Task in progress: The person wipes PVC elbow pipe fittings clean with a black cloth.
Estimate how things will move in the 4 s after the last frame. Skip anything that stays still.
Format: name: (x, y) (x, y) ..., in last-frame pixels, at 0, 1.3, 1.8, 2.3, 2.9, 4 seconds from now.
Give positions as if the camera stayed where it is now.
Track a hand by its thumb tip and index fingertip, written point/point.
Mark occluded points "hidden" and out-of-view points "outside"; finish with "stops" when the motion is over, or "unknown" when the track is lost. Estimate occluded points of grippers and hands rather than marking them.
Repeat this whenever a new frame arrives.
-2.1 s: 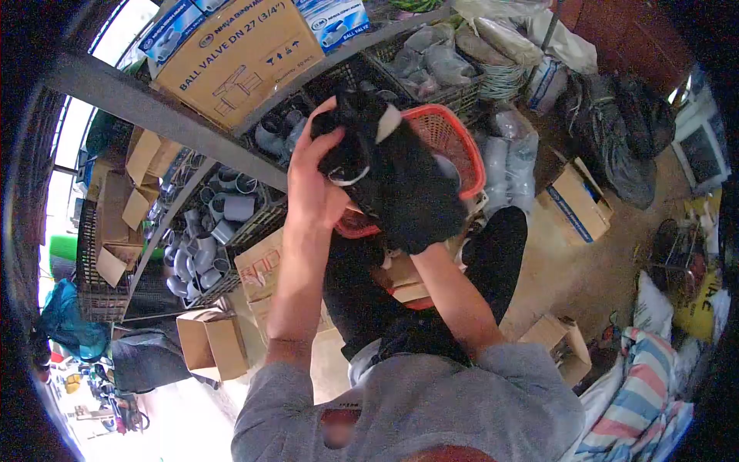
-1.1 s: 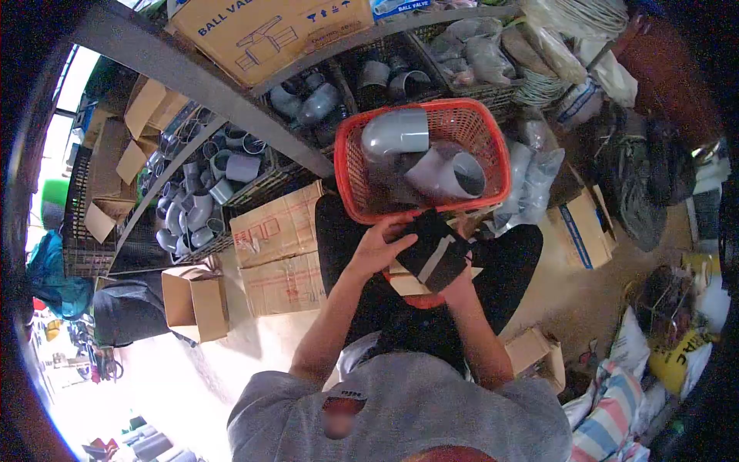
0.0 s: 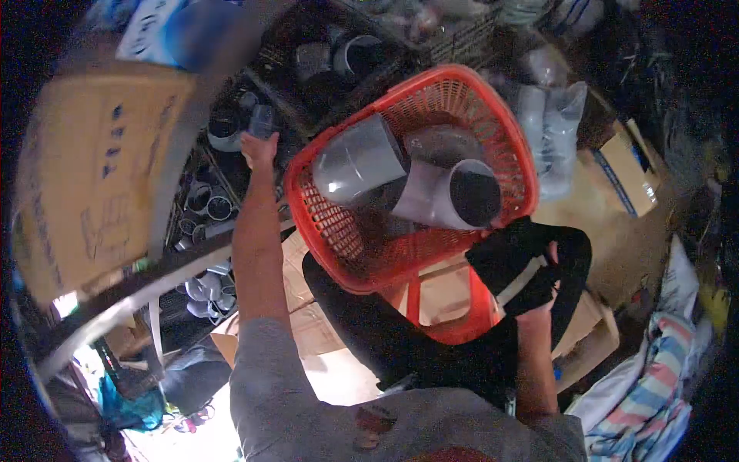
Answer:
black cloth with a white strip: (516, 271) (516, 298) outside (421, 445) (455, 420) (459, 449)
large gray PVC elbow: (262, 120) (237, 137) (343, 374) (361, 422) outside (367, 450)
left hand: (274, 138)/(244, 134) (274, 150)/(206, 145) (380, 374)/(304, 314) (395, 417)/(320, 371) outside/(316, 433) outside/(302, 395)
right hand: (558, 242)/(527, 223) (564, 276)/(537, 258) outside (426, 444)/(440, 445) (461, 423)/(452, 408) (468, 457)/(464, 437)

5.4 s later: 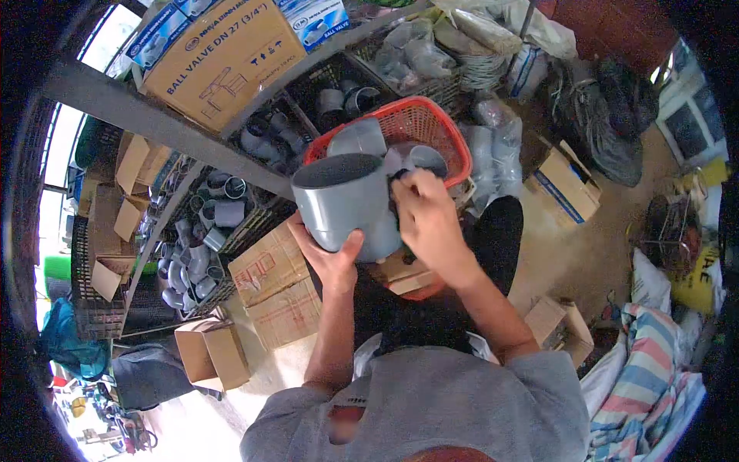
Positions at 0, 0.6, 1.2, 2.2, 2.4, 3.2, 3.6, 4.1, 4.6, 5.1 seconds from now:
black cloth with a white strip: (397, 194) (421, 248) (424, 209) (351, 237) (301, 176) (378, 212) (359, 166) (355, 219) (404, 195) (396, 180)
large gray PVC elbow: (346, 208) (342, 195) (372, 226) (427, 214) (413, 215) (425, 206) (391, 230) (405, 203) (403, 237) (393, 254)
left hand: (357, 231)/(311, 209) (295, 223)/(304, 186) (305, 212)/(347, 169) (346, 242)/(344, 229) (309, 190)/(308, 179) (384, 243)/(371, 204) (333, 188)/(367, 171) (349, 211)/(341, 197) (394, 200)/(415, 177) (408, 217)/(419, 210)
right hand: (403, 209)/(400, 194) (458, 215)/(459, 202) (438, 185)/(420, 175) (481, 216)/(431, 205) (457, 225)/(419, 207) (446, 234)/(438, 200) (405, 275)/(421, 198) (412, 244)/(438, 177) (403, 265)/(416, 191) (404, 282)/(390, 225)

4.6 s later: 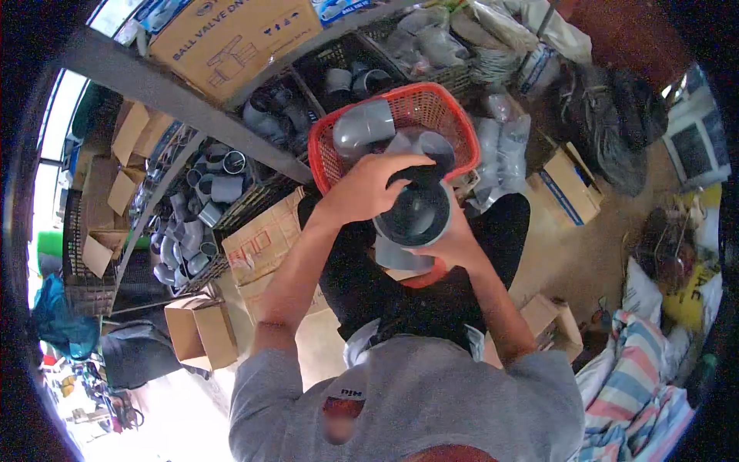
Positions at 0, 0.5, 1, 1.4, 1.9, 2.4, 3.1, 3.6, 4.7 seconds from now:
black cloth with a white strip: (418, 179) (410, 163) (409, 186) (395, 157) (393, 168) (428, 177) (381, 160) (410, 174) (403, 212)
large gray PVC elbow: (411, 223) (400, 239) (412, 219) (421, 204) (407, 211) (420, 266) (443, 236) (449, 208) (457, 179)
left hand: (407, 183)/(431, 162) (419, 203)/(431, 196) (413, 188)/(428, 162) (401, 169)/(391, 141) (390, 181)/(377, 162) (444, 248)/(445, 243) (393, 150)/(406, 132) (435, 188)/(435, 123) (418, 241)/(410, 196)
right hand: (409, 251)/(428, 177) (410, 269)/(399, 210) (418, 244)/(427, 166) (415, 229)/(437, 161) (409, 235)/(426, 169) (431, 258)/(414, 229) (464, 234)/(429, 177) (468, 215)/(440, 181) (488, 180)/(446, 169)

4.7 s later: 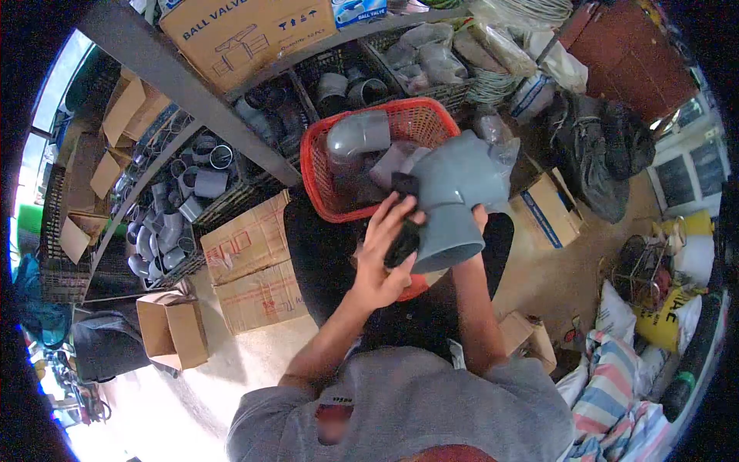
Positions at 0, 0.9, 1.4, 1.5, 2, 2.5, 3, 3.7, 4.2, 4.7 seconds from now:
black cloth with a white strip: (403, 225) (361, 209) (339, 201) (410, 175) (459, 190) (452, 204) (428, 179) (359, 209) (375, 224) hidden
large gray PVC elbow: (453, 196) (422, 197) (436, 187) (430, 191) (450, 196) (456, 193) (460, 192) (498, 191) (488, 218) (423, 235)
left hand: (416, 255)/(412, 210) (377, 215)/(379, 195) (322, 196)/(334, 186) (397, 183)/(383, 154) (458, 223)/(481, 174) (467, 227)/(467, 173) (433, 215)/(429, 173) (340, 192)/(345, 184) (338, 210)/(364, 192) (403, 279)/(413, 256)
right hand: (483, 201)/(442, 186) (492, 204)/(480, 171) (480, 193)/(458, 177) (444, 200)/(452, 181) (462, 211)/(470, 196) (458, 216)/(466, 202) (472, 196)/(480, 195) (532, 209)/(511, 181) (502, 226)/(485, 205) (473, 236)/(450, 211)

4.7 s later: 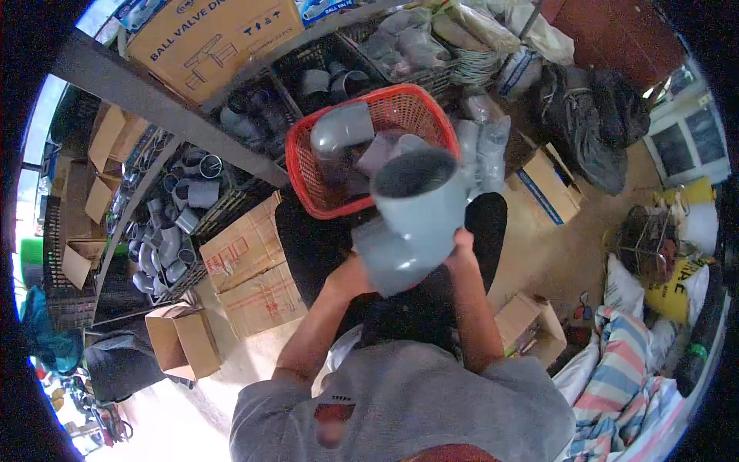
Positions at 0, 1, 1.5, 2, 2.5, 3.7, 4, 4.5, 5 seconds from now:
black cloth with a white strip: hidden hidden (423, 195) (408, 211) (424, 182) (433, 189) (435, 164) (429, 168) hidden
large gray PVC elbow: (412, 225) (392, 220) (384, 208) (384, 203) (387, 205) (420, 195) (438, 175) (424, 183) (413, 188)
left hand: (396, 272)/(403, 248) (409, 245)/(417, 226) (377, 218)/(380, 196) (360, 186)/(373, 173) (400, 219)/(403, 187) (428, 208)/(428, 172) (436, 191)/(446, 159) (434, 207)/(432, 181) (416, 209)/(419, 200)
right hand: (463, 222)/(439, 198) (429, 237)/(428, 190) (391, 234)/(404, 198) (380, 246)/(410, 188) (387, 239)/(420, 185) (398, 215)/(466, 173) (416, 187)/(477, 159) (410, 211)/(468, 167) (457, 192)/(423, 176)

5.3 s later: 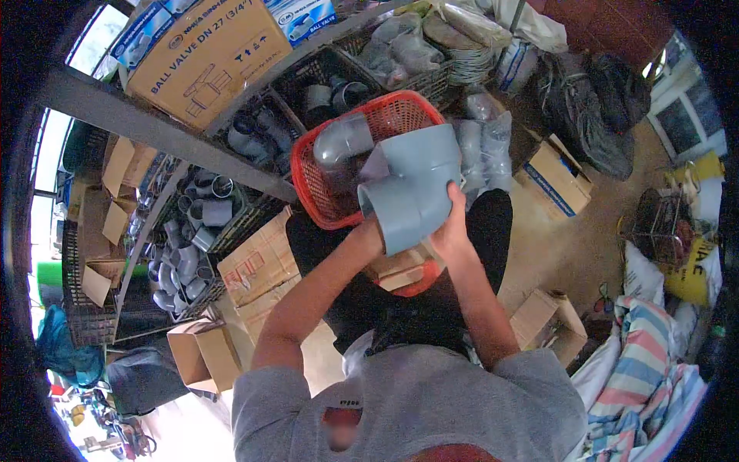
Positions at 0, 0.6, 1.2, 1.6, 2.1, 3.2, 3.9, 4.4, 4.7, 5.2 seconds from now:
black cloth with a white strip: hidden hidden (347, 260) (351, 250) (323, 220) (393, 187) (426, 211) (397, 164) (393, 171) (390, 182)
large gray PVC elbow: (413, 188) (391, 192) (422, 96) (379, 119) (399, 123) stops
left hand: (420, 215)/(425, 196) (374, 213)/(386, 196) (335, 266)/(348, 243) (338, 257)/(346, 232) (311, 220)/(316, 203) (355, 192)/(354, 186) (412, 201)/(408, 179) (359, 177)/(354, 161) (353, 175)/(348, 168) (360, 168)/(350, 160)
right hand: (447, 183)/(423, 178) (418, 186)/(406, 183) (414, 101)/(445, 79) (390, 135)/(379, 93) (365, 168)/(370, 137) (438, 178)/(439, 171) (466, 179)/(456, 167) (459, 151)/(456, 151) (448, 144)/(444, 137) (423, 168)/(427, 164)

